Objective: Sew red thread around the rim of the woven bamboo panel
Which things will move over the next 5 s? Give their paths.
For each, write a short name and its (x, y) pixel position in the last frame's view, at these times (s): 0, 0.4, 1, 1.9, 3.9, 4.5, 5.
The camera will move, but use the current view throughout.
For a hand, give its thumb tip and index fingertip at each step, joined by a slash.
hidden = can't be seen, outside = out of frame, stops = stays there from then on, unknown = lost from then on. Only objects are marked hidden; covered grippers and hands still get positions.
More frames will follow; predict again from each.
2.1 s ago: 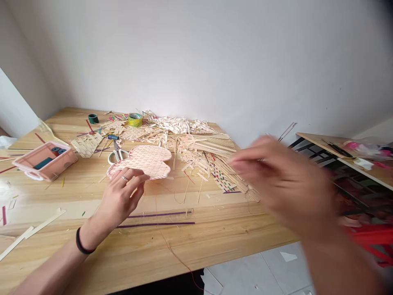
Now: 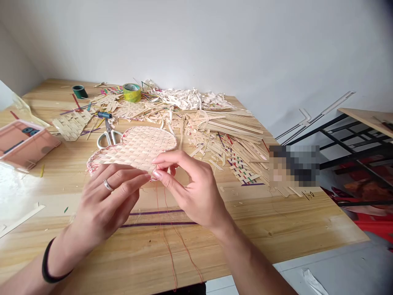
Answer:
woven bamboo panel: (135, 152) (134, 151) (133, 150) (129, 149) (120, 140) (120, 145) (124, 145)
needle with red thread: (168, 223) (169, 225) (152, 225) (150, 217) hidden hidden (214, 264)
left hand: (134, 186)/(150, 179) (131, 185)/(148, 178) (124, 178)/(139, 170) (123, 179)/(137, 169) (106, 167)/(114, 162) (114, 170)/(123, 166) (116, 172)/(127, 166)
right hand: (157, 171)/(152, 165) (156, 172)/(151, 178) (151, 175)/(151, 177) (140, 185)/(137, 180) unknown

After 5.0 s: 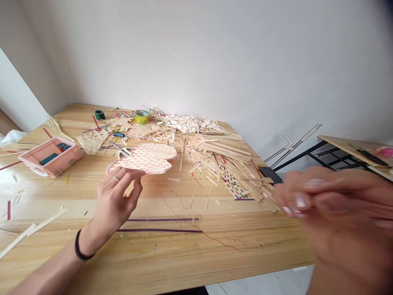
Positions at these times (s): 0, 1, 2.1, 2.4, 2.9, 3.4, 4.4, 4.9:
needle with red thread: (209, 236) (167, 199) (169, 197) (168, 196) (160, 188) stops
left hand: (137, 179)/(146, 175) (144, 185)/(154, 182) (146, 186)/(155, 182) stops
right hand: (322, 194)/(303, 189) (168, 178)/(167, 182) (176, 182)/(176, 180) (170, 186)/(169, 185) (156, 202)/(157, 198) (155, 203)/(154, 201) stops

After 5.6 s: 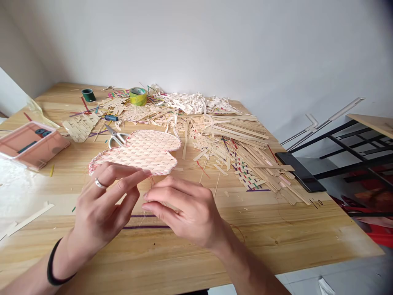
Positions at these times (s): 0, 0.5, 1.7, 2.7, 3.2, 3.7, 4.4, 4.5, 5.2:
woven bamboo panel: (138, 153) (138, 154) (139, 154) (129, 154) (129, 153) (133, 150) (138, 152) stops
needle with red thread: (152, 184) (152, 185) (159, 204) hidden hidden (223, 226) (157, 181) (159, 180) (157, 184)
left hand: (132, 181)/(148, 174) (132, 181)/(149, 175) (137, 189)/(157, 183) (132, 180)/(146, 176) (131, 177)/(144, 173) (128, 176)/(141, 168) (130, 180)/(146, 169) (130, 181)/(147, 169) (132, 184)/(148, 176)
right hand: (145, 203)/(145, 206) (145, 205)/(143, 207) (157, 177)/(155, 180) unknown

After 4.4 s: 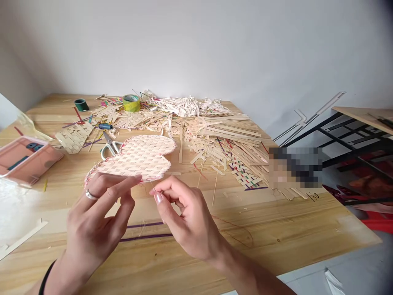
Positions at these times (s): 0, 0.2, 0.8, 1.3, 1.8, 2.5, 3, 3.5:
woven bamboo panel: (133, 161) (133, 161) (133, 162) (134, 161) (131, 164) (133, 165) (128, 167) (123, 170)
needle with red thread: (154, 190) (155, 189) (153, 193) (147, 199) (144, 201) (147, 196) (159, 209) (160, 179)
left hand: (126, 191)/(141, 178) (126, 192)/(143, 179) (128, 194)/(144, 186) (135, 194)/(142, 190) (134, 199)/(140, 195) (138, 201)/(145, 199) (139, 198)/(144, 199) (139, 199)/(145, 202)
right hand: (154, 197)/(153, 203) (157, 198)/(157, 205) (154, 198)/(155, 204) (149, 207)/(150, 211) (144, 205)/(146, 214) (150, 206)/(149, 210) (171, 180)/(164, 184) (169, 174)/(165, 177)

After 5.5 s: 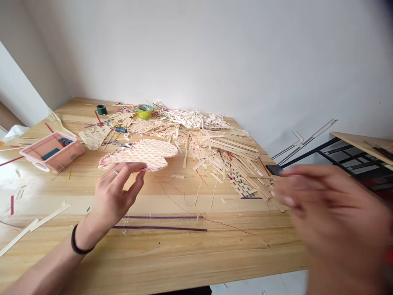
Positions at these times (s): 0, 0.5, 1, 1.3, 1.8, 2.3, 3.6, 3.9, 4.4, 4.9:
woven bamboo panel: (140, 156) (146, 159) (150, 162) (150, 161) (149, 162) (148, 163) (150, 163) stops
needle with red thread: (206, 218) (163, 184) (164, 187) (164, 185) (165, 185) (164, 186) (171, 190) (172, 191) (172, 194) (165, 187)
left hand: (141, 172)/(146, 168) (147, 180)/(152, 174) (147, 185)/(155, 175) (145, 182)/(155, 175) (141, 185)/(159, 183) (143, 186)/(155, 190) (150, 185)/(158, 179) (152, 185)/(160, 180) (149, 185)/(161, 178) (145, 183)/(158, 179)
right hand: (256, 174)/(257, 172) (167, 187)/(166, 189) (169, 191)/(167, 193) (169, 190)/(167, 192) (168, 190)/(167, 192) (169, 194)/(167, 194) (177, 184)/(172, 186) (178, 183)/(173, 185) (175, 186)/(176, 188) (170, 194)/(172, 196)

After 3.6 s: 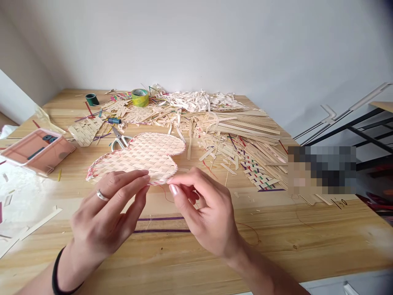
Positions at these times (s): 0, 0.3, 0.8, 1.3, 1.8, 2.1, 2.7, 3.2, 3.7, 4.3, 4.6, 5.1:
needle with red thread: (166, 195) (167, 196) (168, 199) (159, 189) (161, 193) (162, 197) (165, 199) (168, 203) (171, 202) (170, 202) stops
left hand: (141, 188)/(150, 181) (144, 188)/(151, 182) (140, 187)/(153, 179) (134, 186)/(148, 181) (131, 187)/(149, 187) (134, 187)/(151, 186) (137, 189)/(153, 189) (142, 190)/(156, 189) (149, 192)/(158, 190) (147, 192)/(158, 191) (150, 193)/(160, 191) (151, 195)/(161, 194)
right hand: (174, 186)/(168, 188) (176, 185)/(169, 187) (172, 188)/(174, 191) (167, 198)/(169, 201) (170, 197)/(171, 202) (173, 193)/(176, 199) (175, 191)/(176, 199) (185, 183)/(177, 186) (186, 184)/(179, 192) (184, 185)/(176, 193) (178, 185)/(168, 191) (180, 184)/(167, 181)

